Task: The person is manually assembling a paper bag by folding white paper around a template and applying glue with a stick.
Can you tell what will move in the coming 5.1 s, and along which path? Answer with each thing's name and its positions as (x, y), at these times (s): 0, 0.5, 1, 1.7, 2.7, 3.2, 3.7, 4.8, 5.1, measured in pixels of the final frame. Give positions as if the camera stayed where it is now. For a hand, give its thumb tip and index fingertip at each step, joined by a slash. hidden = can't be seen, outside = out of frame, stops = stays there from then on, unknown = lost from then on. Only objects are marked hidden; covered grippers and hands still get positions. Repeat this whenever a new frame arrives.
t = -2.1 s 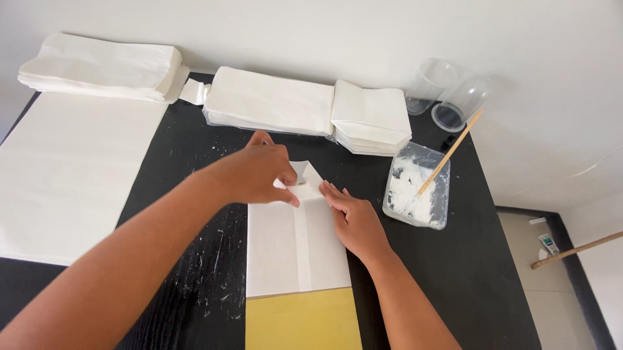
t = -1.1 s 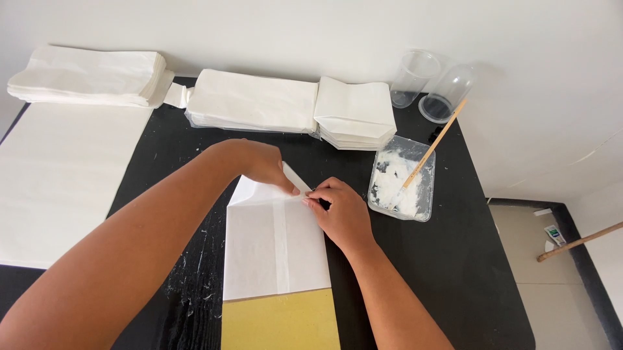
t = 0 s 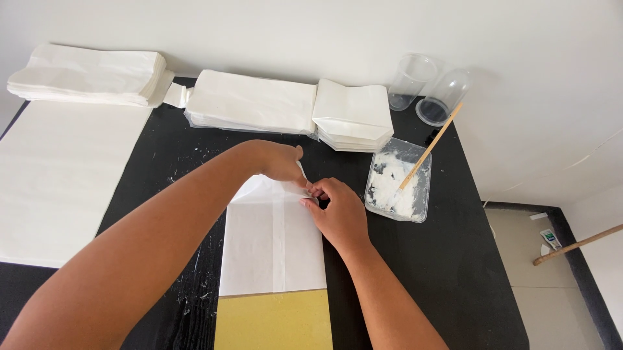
left hand: (311, 188)/(298, 155) (309, 184)/(309, 151) (271, 164)/(265, 150) (249, 224)/(261, 205) (272, 242)/(279, 220) (272, 237)/(270, 220) (270, 235)/(269, 221) (280, 267)/(270, 213) (278, 246)/(280, 221)
right hand: (308, 203)/(311, 195) (309, 201)/(316, 195) (311, 204)/(312, 202) (308, 217)/(300, 200) (307, 235)/(300, 203) (309, 236)/(300, 204) (310, 237)/(301, 205) (313, 232)/(303, 198) (310, 236)/(303, 204)

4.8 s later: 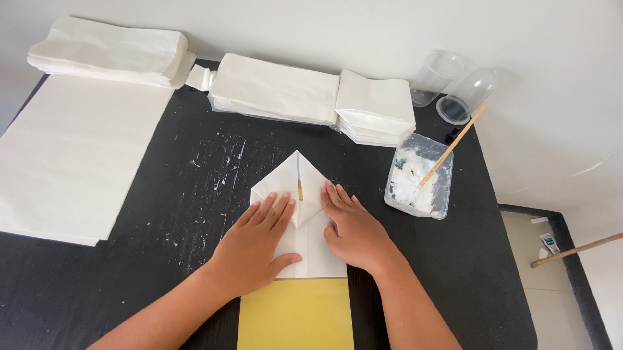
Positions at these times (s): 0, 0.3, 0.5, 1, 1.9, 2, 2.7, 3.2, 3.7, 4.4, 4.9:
left hand: (299, 256)/(293, 203) (299, 236)/(300, 211) (292, 227)/(296, 212) (297, 231)/(301, 198) (290, 221)/(300, 204) (289, 221)/(300, 204) (290, 228)/(298, 220) (290, 232)/(297, 216) (302, 262)/(294, 210) (306, 221)/(300, 220) (301, 257)/(297, 226)
right hand: (333, 224)/(323, 190) (330, 228)/(322, 195) (330, 229)/(322, 196) (330, 229)/(322, 196) (330, 229)/(323, 197) (330, 229)/(323, 197) (330, 229)/(322, 196) (330, 230)/(322, 197) (333, 225)/(324, 192) (322, 212)/(320, 193) (302, 219)/(315, 183)

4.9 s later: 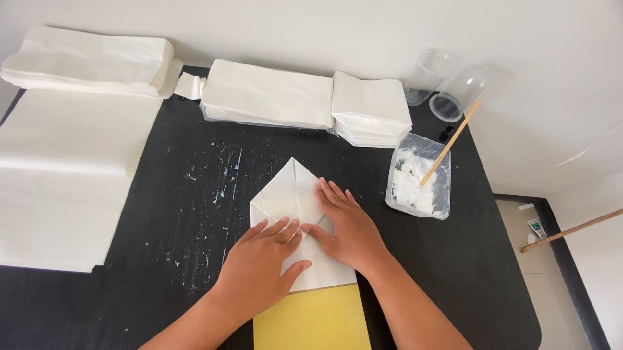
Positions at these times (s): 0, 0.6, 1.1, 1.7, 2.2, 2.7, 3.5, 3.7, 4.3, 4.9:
left hand: (307, 264)/(300, 232) (296, 278)/(299, 236) (296, 220)/(302, 191) (321, 239)/(319, 171) (316, 245)/(321, 175) (315, 245)/(321, 176) (304, 271)/(307, 238) (307, 234)/(297, 236) (305, 235)/(308, 205) (306, 234)/(305, 209)
right hand: (305, 225)/(315, 186) (298, 228)/(315, 184) (294, 235)/(316, 190) (296, 243)/(322, 190) (322, 200)/(335, 172) (324, 199)/(326, 179) (314, 205)/(325, 179) (311, 205)/(325, 181) (300, 196)/(298, 173) (271, 184)/(278, 162)

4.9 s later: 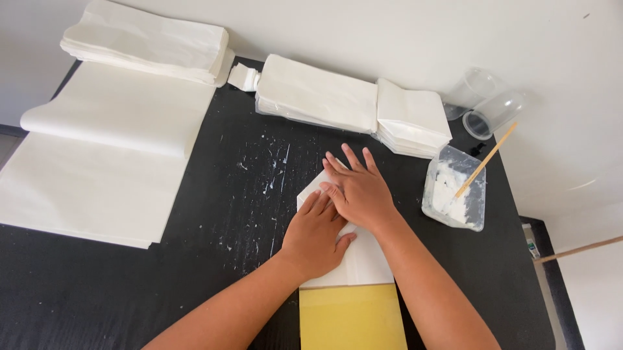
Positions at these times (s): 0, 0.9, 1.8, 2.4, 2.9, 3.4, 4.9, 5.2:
left hand: (357, 234)/(351, 210) (358, 211)/(355, 188) (372, 257)/(361, 223) (337, 231)/(344, 194) (339, 230)/(351, 196) (341, 231)/(348, 220) (353, 239)/(360, 216) (351, 234)/(356, 230)
right hand: (322, 183)/(325, 162) (356, 217)/(358, 185) (365, 211)/(359, 185) (360, 229)/(347, 199) (349, 236)/(341, 230) (350, 233)/(345, 232) (349, 235)/(345, 239) (351, 229)/(348, 233)

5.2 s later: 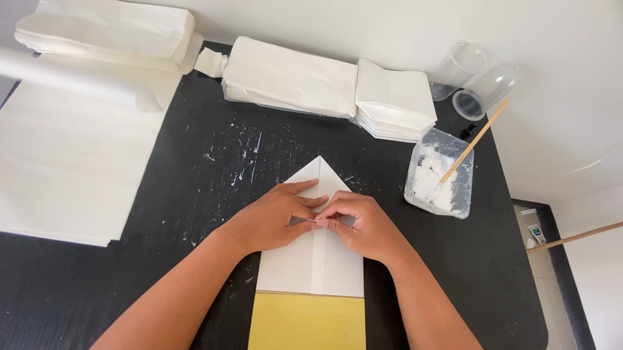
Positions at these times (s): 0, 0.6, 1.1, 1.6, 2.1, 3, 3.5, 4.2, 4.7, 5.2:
white paper bag: (313, 231) (313, 231) (312, 231) (312, 232) (309, 234) (317, 214) (336, 234) (314, 273) (318, 273) (326, 261)
yellow cardboard template: (308, 323) (308, 323) (308, 323) (308, 323) (296, 324) (318, 319) (345, 325) (367, 329) (365, 328) (358, 330)
left hand: (319, 225)/(326, 221) (311, 214)/(314, 210) (310, 209)/(312, 201) (309, 208)/(311, 205) (308, 207)/(294, 179) (312, 190)/(292, 168) (321, 214)/(316, 184) (316, 214)/(315, 207) (305, 211)/(311, 207) (296, 207)/(307, 197)
right hand: (320, 220)/(316, 225) (326, 206)/(323, 211) (320, 197)/(318, 200) (321, 194)/(321, 189) (319, 202)/(347, 193) (324, 203)/(348, 167) (335, 201)/(353, 194) (304, 240)/(319, 227) (307, 234)/(324, 222) (322, 217)/(341, 209)

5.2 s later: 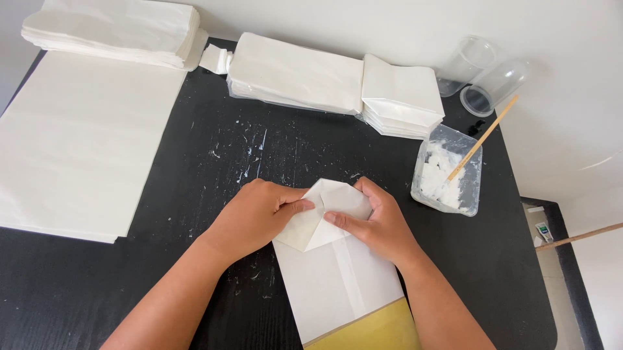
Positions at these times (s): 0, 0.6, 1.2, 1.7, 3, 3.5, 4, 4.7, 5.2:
white paper bag: (333, 259) (327, 268) (334, 264) (339, 253) (329, 233) (325, 236) (326, 236) (329, 226) (329, 225)
yellow cardboard template: (368, 330) (375, 331) (364, 331) (354, 330) (331, 325) (327, 327) (327, 327) (325, 321) (326, 315)
left hand: (303, 205)/(313, 194) (311, 203)/(322, 190) (329, 211)/(340, 197) (324, 198)/(324, 174) (329, 198)/(329, 175) (324, 194)/(321, 172) (315, 179)/(316, 176) (329, 215)/(314, 159) (321, 227)/(321, 190)
right hand: (328, 214)/(348, 207) (316, 226)/(333, 215) (323, 215)/(341, 206) (329, 206)/(350, 202) (344, 171)/(355, 188) (331, 188)/(349, 190) (333, 186)/(350, 191) (351, 175)/(362, 187) (356, 185)/(363, 168)

